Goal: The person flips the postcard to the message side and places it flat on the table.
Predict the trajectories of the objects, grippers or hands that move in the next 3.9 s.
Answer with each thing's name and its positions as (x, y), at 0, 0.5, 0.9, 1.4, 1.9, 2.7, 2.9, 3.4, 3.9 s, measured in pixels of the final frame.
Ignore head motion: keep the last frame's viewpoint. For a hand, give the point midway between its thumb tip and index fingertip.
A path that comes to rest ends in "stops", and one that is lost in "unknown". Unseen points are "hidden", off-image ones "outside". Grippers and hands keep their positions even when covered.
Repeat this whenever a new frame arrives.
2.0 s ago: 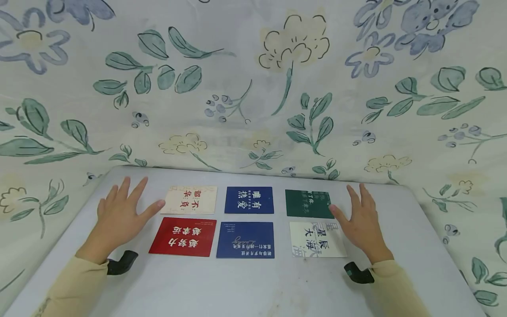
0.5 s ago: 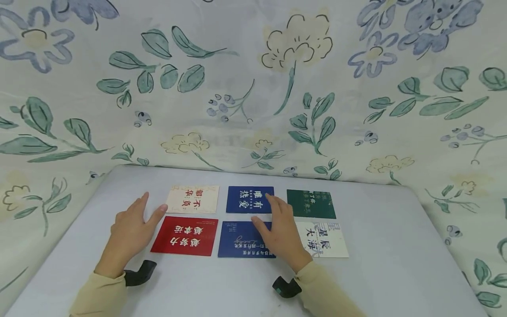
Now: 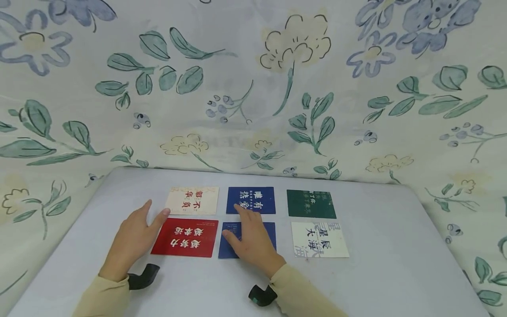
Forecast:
red postcard: (185, 238) (185, 238) (185, 238) (185, 237) (184, 234) (181, 236) (181, 234) (180, 229) (179, 225)
left hand: (149, 207) (154, 213) (158, 217) (163, 221) (164, 222) (153, 223) (153, 222) (144, 216) (139, 211)
right hand: (218, 217) (203, 220) (194, 224) (194, 227) (197, 224) (197, 226) (197, 223) (199, 220) unknown

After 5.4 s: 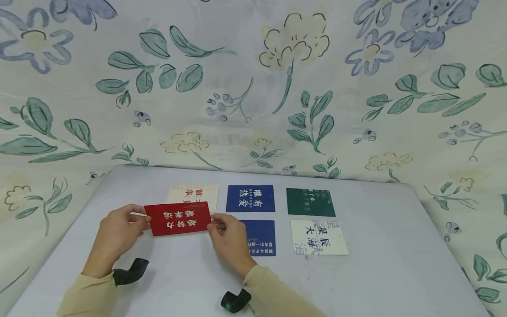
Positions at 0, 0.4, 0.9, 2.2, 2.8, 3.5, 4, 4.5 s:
red postcard: (178, 218) (177, 219) (176, 219) (175, 225) (176, 227) (176, 230) stops
left hand: (138, 215) (137, 215) (136, 218) (138, 217) (138, 221) stops
right hand: (198, 219) (198, 218) (198, 216) (196, 218) (196, 222) (194, 225) (194, 228) (193, 230)

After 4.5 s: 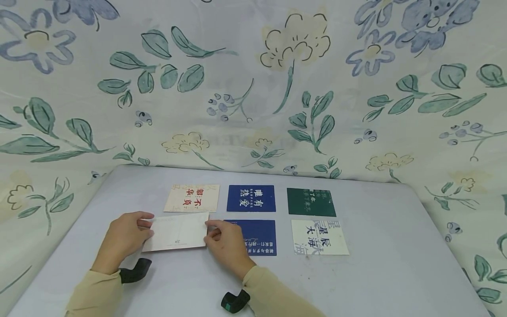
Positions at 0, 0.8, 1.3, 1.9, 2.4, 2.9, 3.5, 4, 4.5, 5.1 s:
left hand: (141, 224) (142, 225) (144, 225) (144, 224) (146, 219) (156, 216) (171, 215) (186, 221) (197, 225) (208, 232)
right hand: (194, 230) (193, 232) (193, 234) (193, 234) (192, 230) (200, 226) (216, 223) (230, 221) (246, 220) (255, 224)

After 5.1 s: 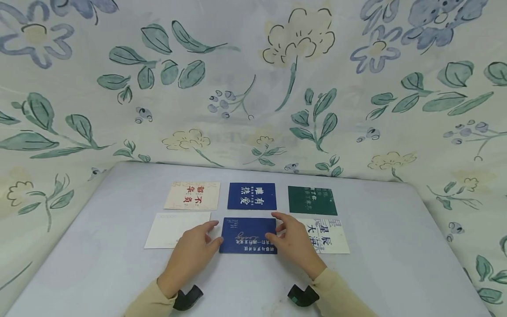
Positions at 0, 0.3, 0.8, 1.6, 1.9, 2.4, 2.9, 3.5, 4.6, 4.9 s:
blue postcard with small text and gold script: (249, 235) (249, 235) (248, 236) (247, 236) (247, 237) (247, 236) (247, 231) (246, 228) (246, 221) (246, 220)
left hand: (209, 230) (214, 231) (215, 234) (213, 240) (213, 239) (214, 235) (212, 231) (208, 227) (205, 222) (205, 221)

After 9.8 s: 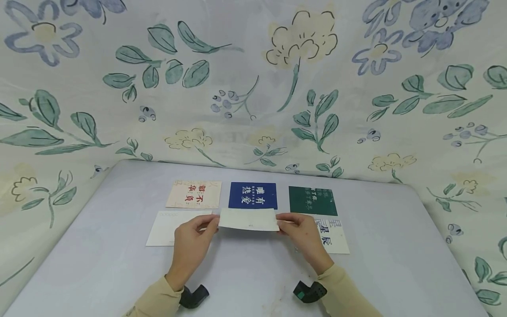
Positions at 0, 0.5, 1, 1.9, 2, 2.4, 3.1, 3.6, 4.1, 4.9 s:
blue postcard with small text and gold script: (249, 219) (248, 220) (249, 221) (249, 225) (249, 225) (248, 227) stops
left hand: (206, 218) (207, 220) (207, 222) (208, 227) (208, 227) (210, 229) (211, 231) stops
right hand: (264, 218) (265, 220) (263, 222) (262, 225) (261, 225) (261, 226) (260, 228) stops

